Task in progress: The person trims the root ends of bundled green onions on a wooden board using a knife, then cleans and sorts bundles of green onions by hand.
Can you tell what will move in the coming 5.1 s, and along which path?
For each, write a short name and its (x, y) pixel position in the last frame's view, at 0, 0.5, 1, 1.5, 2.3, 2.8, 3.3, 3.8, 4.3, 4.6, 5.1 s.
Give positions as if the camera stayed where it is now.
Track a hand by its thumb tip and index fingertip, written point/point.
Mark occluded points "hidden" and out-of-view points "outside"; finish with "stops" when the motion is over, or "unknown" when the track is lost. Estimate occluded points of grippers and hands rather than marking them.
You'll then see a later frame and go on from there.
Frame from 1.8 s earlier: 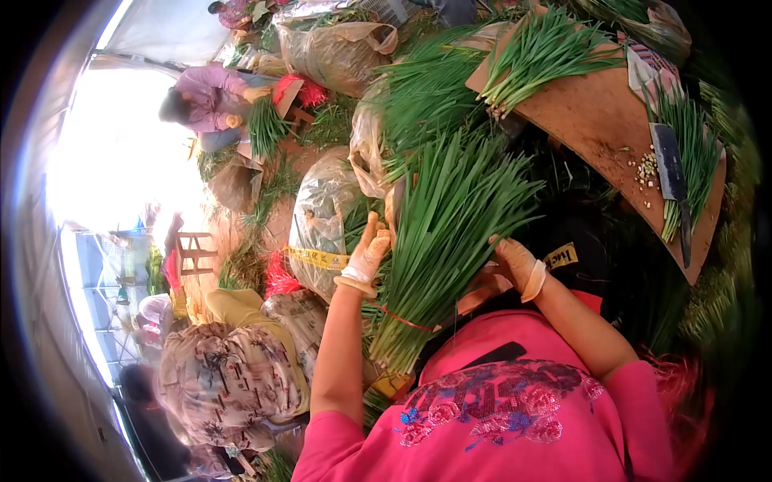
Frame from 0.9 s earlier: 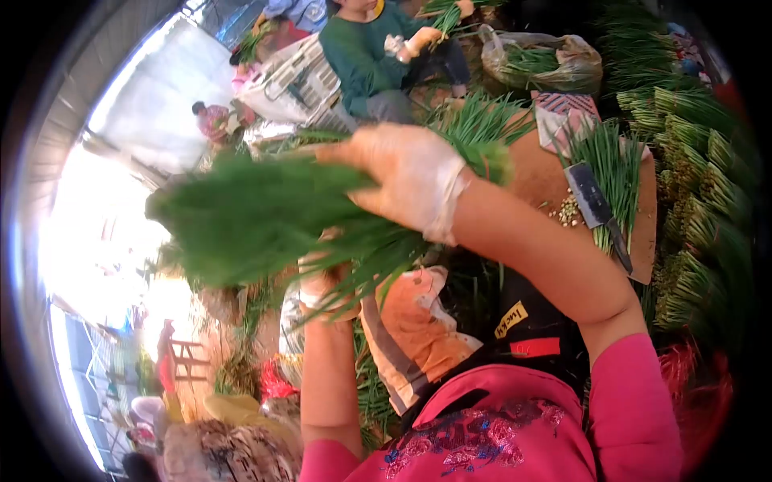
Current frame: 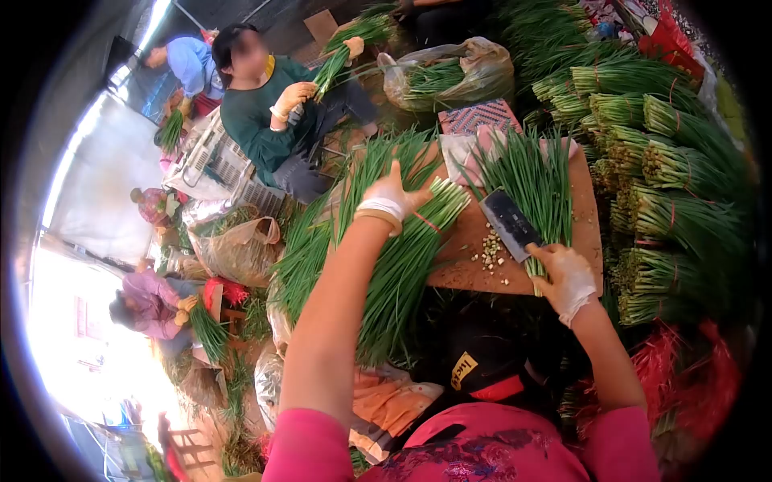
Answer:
green onion bundle tied with red band: (404, 259) (406, 250) (283, 279) (236, 402) (313, 426) (339, 414) (349, 366) (385, 348) (391, 347) (401, 344) (408, 344)
cleaver with dark handle: (514, 229) (514, 228) (461, 185) (477, 174) (493, 257) (453, 257) (450, 265) (478, 250) (454, 256) (453, 256) (435, 258)
left hand: (430, 198)/(390, 163) (439, 227)/(407, 185) (229, 259)/(229, 259) (188, 386)/(187, 364) (304, 414)/(278, 386) (339, 397)/(308, 361) (371, 348)/(337, 301) (428, 301)/(403, 259) (446, 281)/(418, 264) (443, 280)/(416, 262) (432, 277)/(412, 266)
right hand: (535, 281)/(532, 246) (552, 269)/(555, 250) (493, 223)/(497, 211) (512, 212)/(514, 204) (525, 283)/(523, 275) (497, 284)/(495, 279) (495, 290)/(490, 282) (521, 278)/(506, 247) (502, 290)/(498, 279) (499, 287)/(498, 283) (476, 283)/(482, 278)

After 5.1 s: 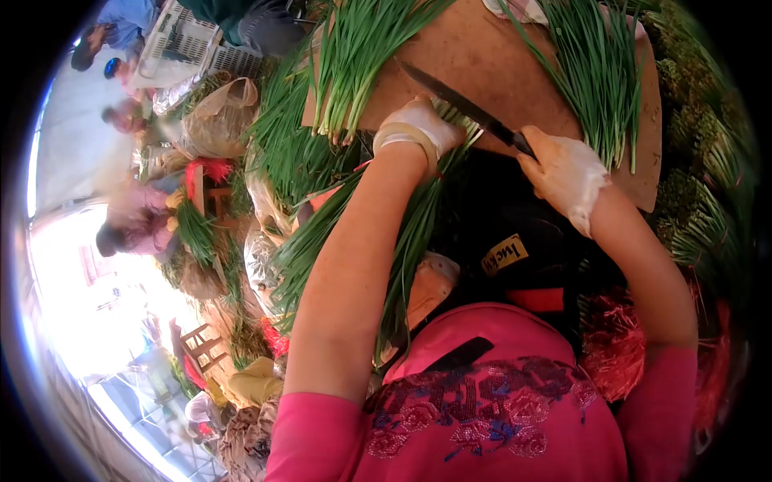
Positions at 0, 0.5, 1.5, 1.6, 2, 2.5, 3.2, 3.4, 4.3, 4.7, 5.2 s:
green onion bundle tied with red band: (413, 217) (416, 218) (397, 229) (398, 225) (349, 252) (306, 290) (245, 264) (246, 250) (185, 392) (206, 336) (69, 264)
cleaver with dark handle: (464, 106) (481, 126) (491, 63) (492, 64) (455, 119) (482, 105) stops
left hand: (457, 134)/(425, 116) (461, 141)/(431, 119) (424, 175)/(385, 131) (426, 173)/(394, 132) (344, 234)/(299, 178) (313, 351)/(216, 317) (314, 370)/(310, 355) (205, 449)/(171, 440) (207, 442)/(193, 422) (213, 392)/(200, 373) (269, 449)/(211, 426)
right hand: (524, 154)/(531, 147) (524, 170)/(528, 175) (536, 112)/(535, 113) (536, 108)/(538, 105) (510, 157)/(498, 122) (303, 324)/(290, 275) (214, 308)/(213, 282) (213, 319)/(211, 294) (368, 267)/(364, 254) (213, 360)/(148, 327) outside/(214, 443)

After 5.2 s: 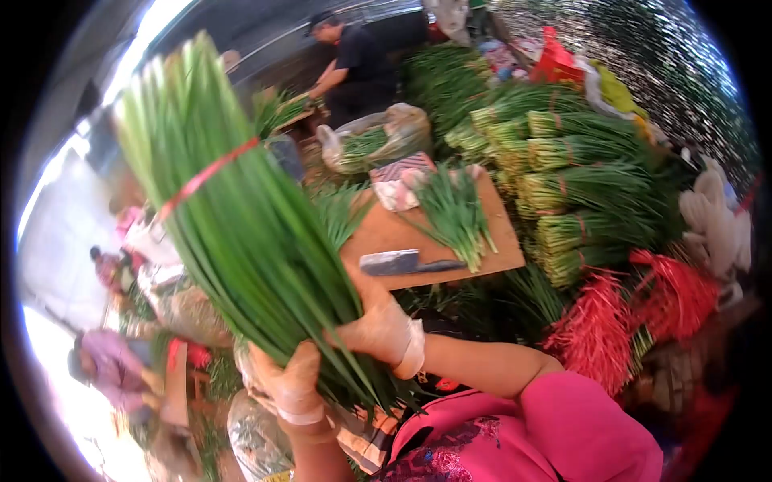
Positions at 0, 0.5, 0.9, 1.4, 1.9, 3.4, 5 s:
green onion bundle tied with red band: (247, 229) (588, 105) (588, 112) (571, 118) hidden hidden hidden
open translucent plastic bag of green onions: (269, 335) (269, 335) (269, 335) (269, 335) (269, 335) (269, 335) (292, 342)
left hand: (304, 338)/(280, 309) (396, 367)/(401, 355) (385, 359)/(386, 347) (342, 366)/(341, 356) outside/(313, 477) (278, 409)/(288, 416) (295, 435)/(299, 430)
right hand: (316, 338)/(314, 255) (609, 146)/(625, 108) (644, 125)/(638, 99) (538, 86)/(540, 72) (517, 116)/(514, 101) (314, 352)/(303, 351) (307, 383)/(301, 381)

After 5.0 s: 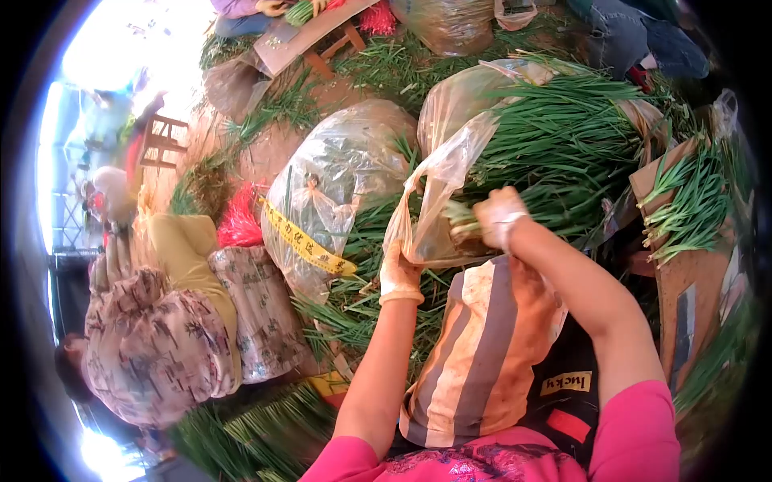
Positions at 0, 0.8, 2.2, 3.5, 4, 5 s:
loose bunch of untrimmed green onions: (519, 211) (562, 205) (543, 217) (560, 196) (585, 186) (663, 178)
open translucent plastic bag of green onions: (519, 151) (526, 139) (526, 139) (523, 131) (511, 130) (511, 130)
left hand: (392, 244)/(400, 237) (478, 227)/(489, 195) (500, 251)/(513, 223) (495, 159)/(494, 153) (568, 220)/(565, 171) (465, 255)/(471, 225)
right hand: (490, 232)/(488, 218) (570, 216)/(578, 188) (524, 243)/(524, 187) (576, 188)/(583, 162) (582, 186)/(593, 153) unknown

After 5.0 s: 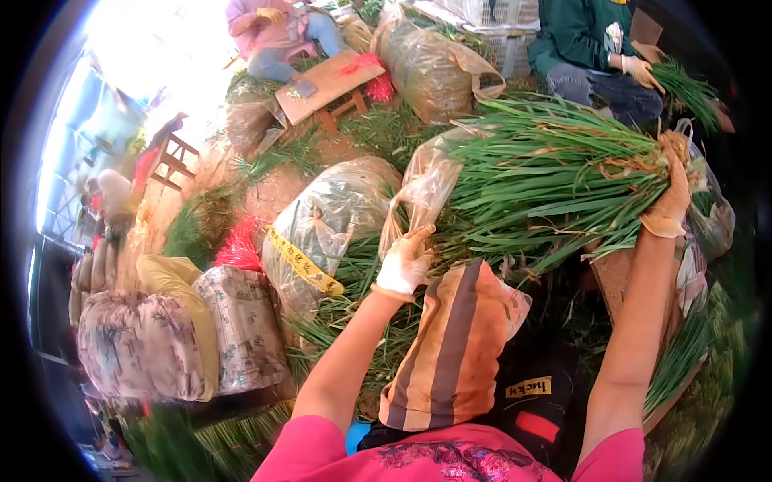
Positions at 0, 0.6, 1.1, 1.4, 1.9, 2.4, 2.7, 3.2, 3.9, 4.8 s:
loose bunch of untrimmed green onions: (567, 181) (571, 271) (432, 426) (449, 386) (467, 376) (448, 376) (437, 384) (449, 372) (441, 364) (449, 369)
left hand: (431, 255)/(436, 234) (267, 428)/(283, 387) (410, 382)/(411, 319) (400, 393)/(404, 355) (400, 404)/(408, 371) (420, 429)/(435, 406) (405, 429)/(419, 398) (413, 436)/(418, 412) (384, 414)/(389, 382) (379, 409)/(390, 381)
right hand: (668, 150)/(660, 134) (714, 287)/(705, 254) (624, 346)/(606, 308) (570, 293)/(554, 273) (585, 280)/(565, 263) (540, 276)/(516, 260) (532, 372)/(497, 380) (398, 416)/(390, 422) (562, 329)/(562, 318) (589, 328)/(583, 318)

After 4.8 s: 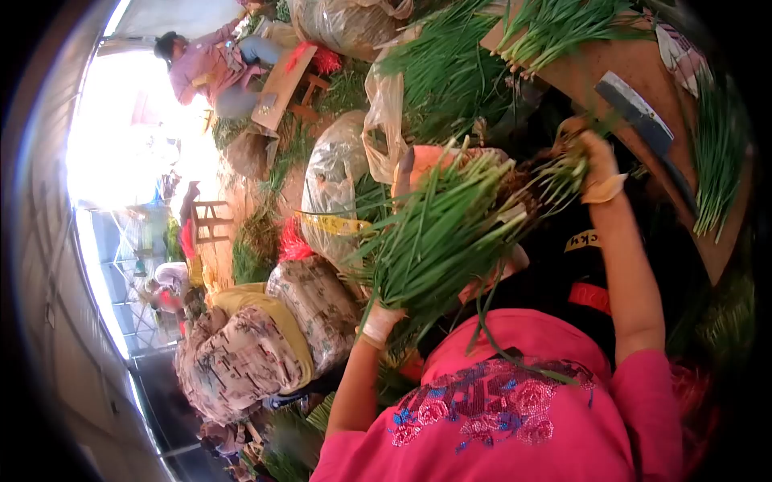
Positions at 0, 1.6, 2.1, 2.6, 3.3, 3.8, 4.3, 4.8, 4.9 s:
loose bunch of untrimmed green onions: (440, 235) (448, 247) (441, 245) (441, 243) (439, 260) (423, 289) (426, 296) stops
left hand: (411, 306)/(409, 275) (402, 302)/(408, 292) (405, 305)/(397, 288) (411, 307)/(405, 290) (392, 305)/(387, 283) (338, 311)/(351, 282) (337, 324)/(352, 303) (345, 331)/(352, 305) (360, 328)/(354, 304)
right hand: (566, 135)/(555, 130) (567, 164)/(556, 166) (517, 217)/(528, 194) (512, 161)/(513, 167) (501, 191)/(502, 202) (558, 242)/(552, 230) (534, 255)/(538, 246) (473, 255)/(472, 256) (517, 258)/(518, 262)

